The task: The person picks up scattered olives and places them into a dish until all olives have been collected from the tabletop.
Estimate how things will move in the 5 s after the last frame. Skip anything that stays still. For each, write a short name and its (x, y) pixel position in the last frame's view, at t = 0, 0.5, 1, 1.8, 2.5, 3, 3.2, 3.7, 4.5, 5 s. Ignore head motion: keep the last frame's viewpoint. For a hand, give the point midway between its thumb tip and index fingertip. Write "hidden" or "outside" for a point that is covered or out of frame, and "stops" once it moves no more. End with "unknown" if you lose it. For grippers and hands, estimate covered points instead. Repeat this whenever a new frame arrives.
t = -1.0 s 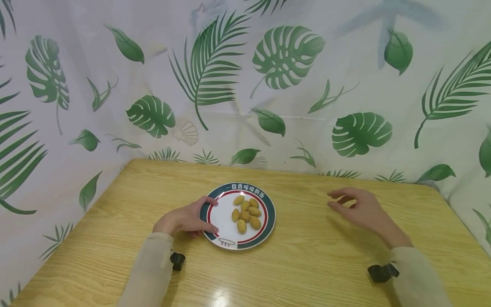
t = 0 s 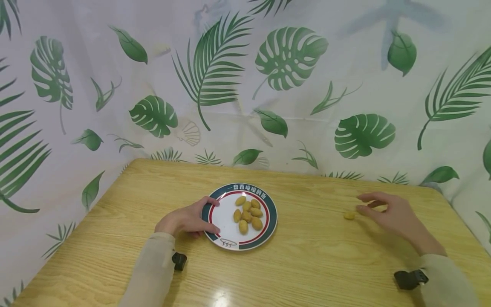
yellow-green olive: (363, 209) (363, 209) (360, 210) (352, 207) (334, 202) (315, 200) (309, 201) (293, 200) (270, 205) (256, 213)
right hand: (355, 199) (356, 202) (356, 206) (349, 202) (332, 199) (316, 198) (311, 198) (296, 197) (273, 203) (262, 211)

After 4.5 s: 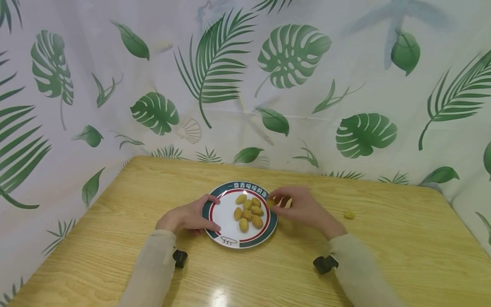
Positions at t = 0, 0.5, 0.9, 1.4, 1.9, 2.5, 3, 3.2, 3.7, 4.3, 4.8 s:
yellow-green olive: (271, 204) (257, 212) (245, 218) (236, 222) stops
right hand: (274, 201) (262, 209) (252, 215) (244, 219) (242, 221) (249, 215) (269, 209) (277, 207) (300, 204) (328, 202) (341, 205)

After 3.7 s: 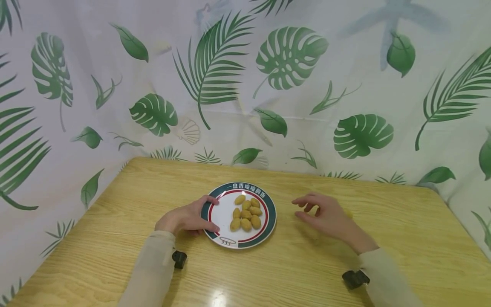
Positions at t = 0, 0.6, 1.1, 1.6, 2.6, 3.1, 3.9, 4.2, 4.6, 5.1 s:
yellow-green olive: (348, 214) (348, 214) (348, 214) (348, 214) (346, 213) (346, 214) (325, 206) (314, 204) (301, 202) (284, 199)
right hand: (298, 204) (326, 202) (339, 205) (345, 208) (342, 210) (342, 211) (325, 203) (315, 201) (302, 199) (287, 196)

